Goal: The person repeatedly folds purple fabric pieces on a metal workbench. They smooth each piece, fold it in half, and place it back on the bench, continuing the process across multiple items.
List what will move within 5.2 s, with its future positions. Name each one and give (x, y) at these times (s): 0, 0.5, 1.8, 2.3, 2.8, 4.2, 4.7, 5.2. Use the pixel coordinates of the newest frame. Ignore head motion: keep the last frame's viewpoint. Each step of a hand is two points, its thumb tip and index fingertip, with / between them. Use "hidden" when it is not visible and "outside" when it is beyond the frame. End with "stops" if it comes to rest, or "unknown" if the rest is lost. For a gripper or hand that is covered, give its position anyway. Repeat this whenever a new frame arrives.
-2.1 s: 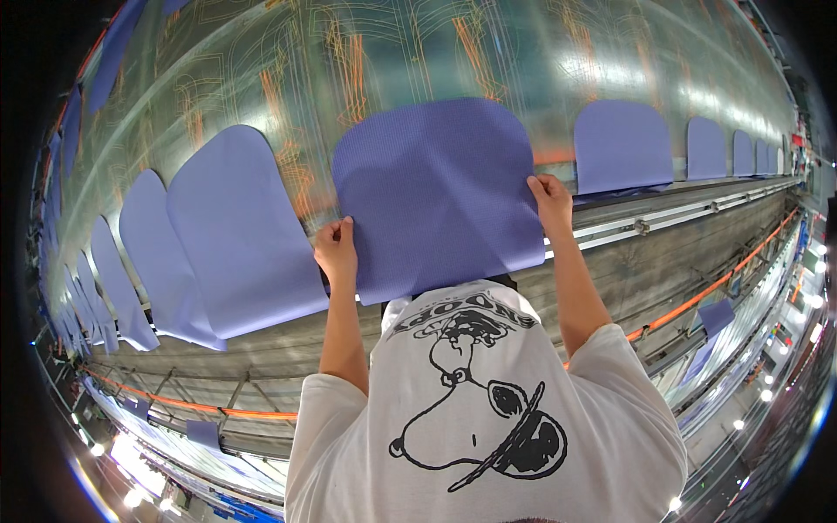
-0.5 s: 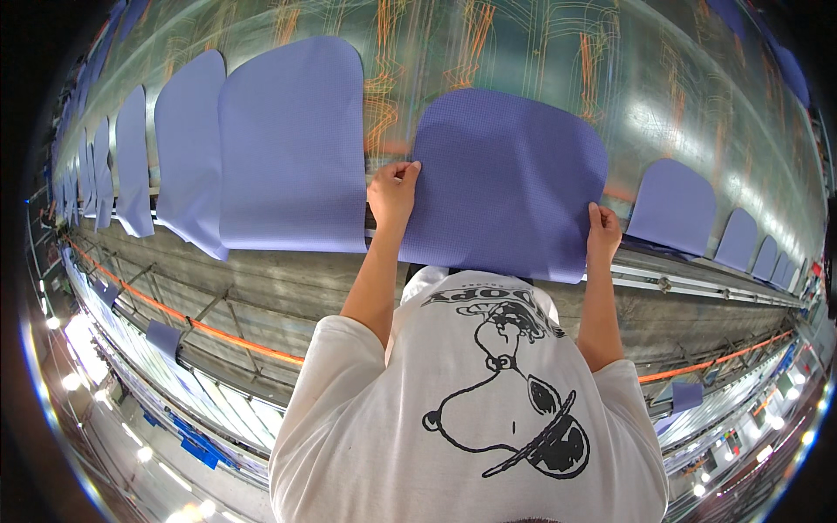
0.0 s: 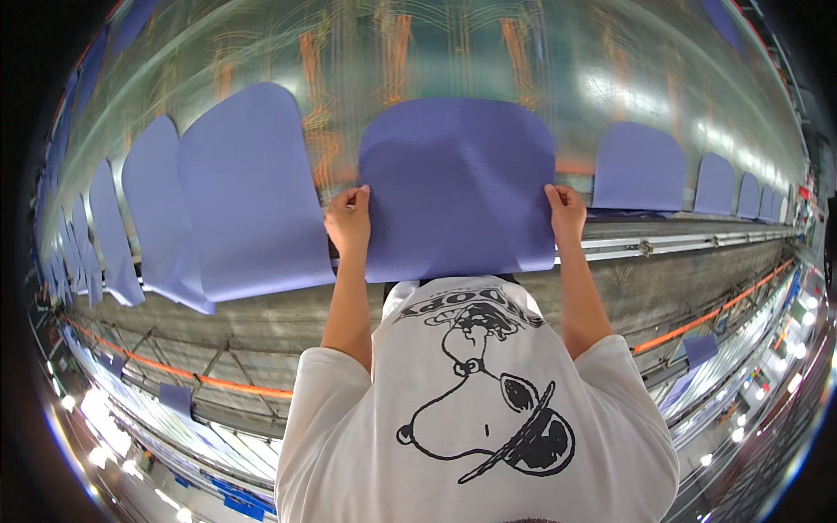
purple fabric piece: (458, 190) (462, 191) (458, 188) (458, 188) (459, 190) (468, 185) (453, 163) (453, 163)
purple fabric piece: (157, 216) (157, 216) (157, 216) (157, 216) (157, 216) (157, 216) (157, 216) (167, 241)
left hand: (364, 188)/(358, 194) (363, 189)/(356, 195) (364, 188)/(358, 193) (364, 186)/(359, 191) (364, 188)/(350, 178) (421, 208)/(434, 157) (372, 233)/(365, 221) (220, 308)/(223, 304)
right hand: (548, 186)/(552, 189) (544, 186)/(547, 189) (545, 181)/(550, 187) (545, 181)/(551, 186) (541, 184)/(551, 186) (479, 186)/(475, 157) (530, 238)/(535, 223) (385, 245)/(382, 231)

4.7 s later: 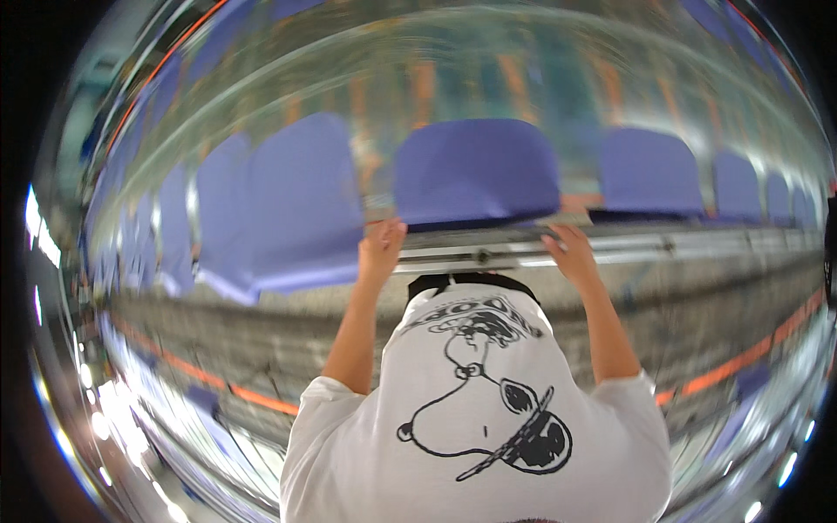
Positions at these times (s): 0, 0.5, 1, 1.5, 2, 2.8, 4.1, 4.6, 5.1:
purple fabric piece: (303, 203) (303, 203) (319, 212) (326, 223) (326, 219) (325, 213) stops
left hand: (402, 227)/(398, 221) (263, 294)/(266, 295) (196, 279)/(198, 277) (144, 251)/(145, 248) unknown
right hand: (545, 238)/(551, 225) (413, 240)/(413, 232) (403, 228)/(408, 224) (413, 259)/(422, 259) (410, 262)/(418, 261) (409, 253)/(427, 259) (412, 221)/(416, 218) (421, 211)/(430, 210) (418, 208)/(431, 208)

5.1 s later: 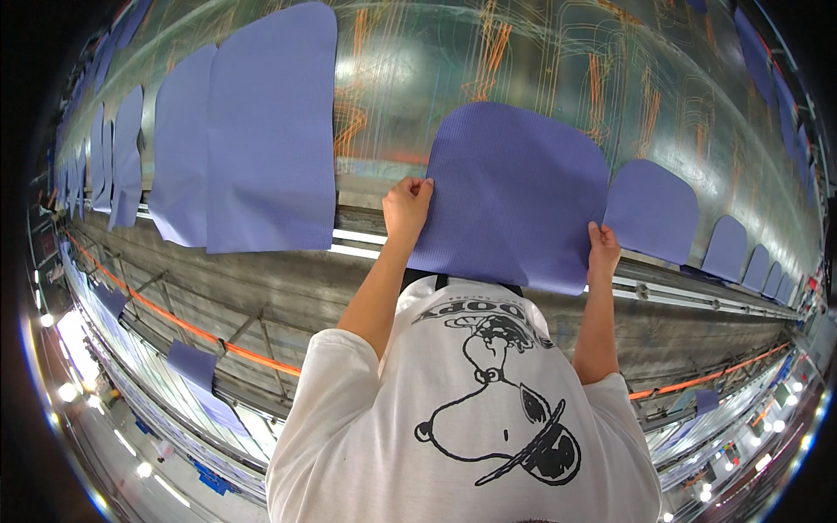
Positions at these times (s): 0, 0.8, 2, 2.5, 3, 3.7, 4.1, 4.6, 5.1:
left hand: (429, 181)/(422, 186) (422, 184)/(412, 192) (421, 182)/(412, 188) (429, 182)/(421, 188) (428, 180)/(420, 185) (490, 176)/(503, 155) (483, 154)/(472, 115) (485, 171)/(477, 123) (477, 212)/(493, 160)
right hand: (593, 223)/(594, 223) (590, 221)/(589, 226) (589, 216)/(590, 223) (593, 214)/(594, 221) (592, 213)/(594, 220) (514, 192)/(523, 171) (550, 165)/(565, 139) (538, 182)/(558, 145) (531, 214)/(539, 177)

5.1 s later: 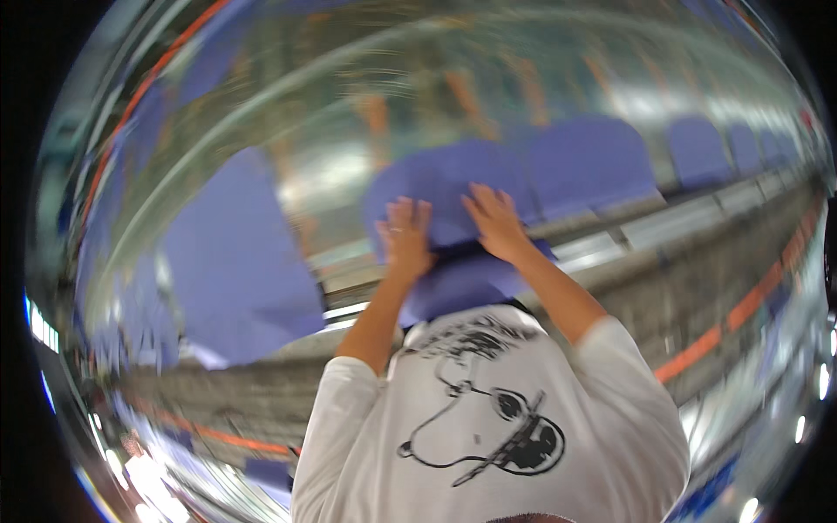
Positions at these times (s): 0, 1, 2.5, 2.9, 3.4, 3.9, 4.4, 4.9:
purple fabric piece: (451, 225) (448, 200) stops
purple fabric piece: (249, 255) (249, 255) (249, 255) (309, 252) (305, 256) (301, 268) (287, 273) (290, 273)
left hand: (436, 254)/(425, 204) (317, 309)/(312, 302) (210, 331)/(211, 329) (261, 308)/(263, 298) (250, 298)/(254, 292) (249, 292)/(255, 291) (241, 290)/(245, 293) (242, 288)/(245, 292)
right hand: (481, 232)/(469, 198) (434, 273)/(431, 268) (391, 307)/(408, 304) (384, 277)/(399, 270) (368, 275)/(382, 268) (360, 262)/(378, 255) (356, 261)/(362, 260) (351, 256)/(358, 258)

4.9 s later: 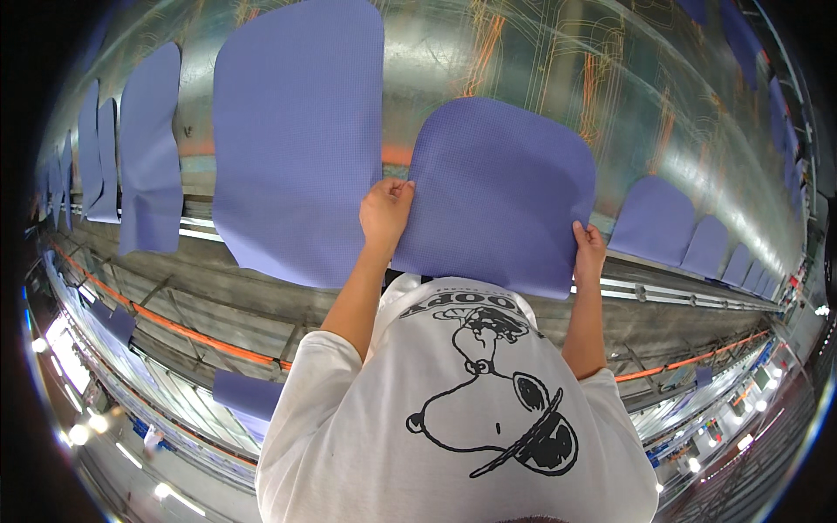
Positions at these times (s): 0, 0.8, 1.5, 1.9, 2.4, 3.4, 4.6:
purple fabric piece: (497, 199) (530, 202) (509, 199) (501, 199) (526, 202) (521, 199) (546, 217)
left hand: (411, 185)/(404, 189) (403, 189)/(394, 190) (412, 183)/(403, 190) (409, 181)/(403, 189) (404, 180)/(395, 188) (405, 182)/(395, 188) (396, 177)/(387, 184)

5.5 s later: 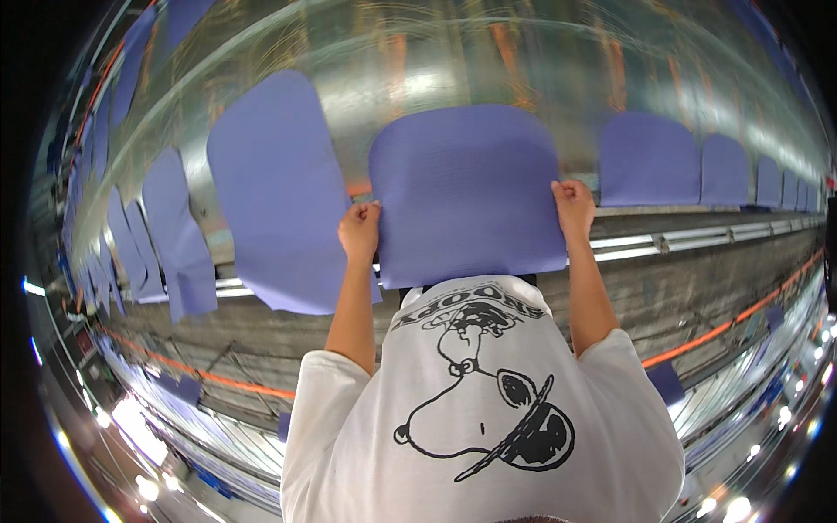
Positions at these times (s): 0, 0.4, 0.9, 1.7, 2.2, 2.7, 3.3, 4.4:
purple fabric piece: (467, 195) (466, 195) (469, 192) (466, 194) (470, 195) (468, 203) (470, 190) (472, 174)
left hand: (375, 203)/(371, 212) (431, 203)/(433, 184) (436, 168)/(415, 135) (446, 212)/(438, 167) (442, 268)/(434, 236) (438, 235)/(428, 219) (457, 247)/(442, 222) (457, 232)/(442, 211)
right hand: (555, 184)/(563, 187) (506, 197)/(507, 182) (516, 155)/(523, 120) (497, 211)/(495, 162) (530, 261)/(537, 228) (530, 212)/(544, 189) (505, 245)/(518, 215) (498, 227)/(509, 204)

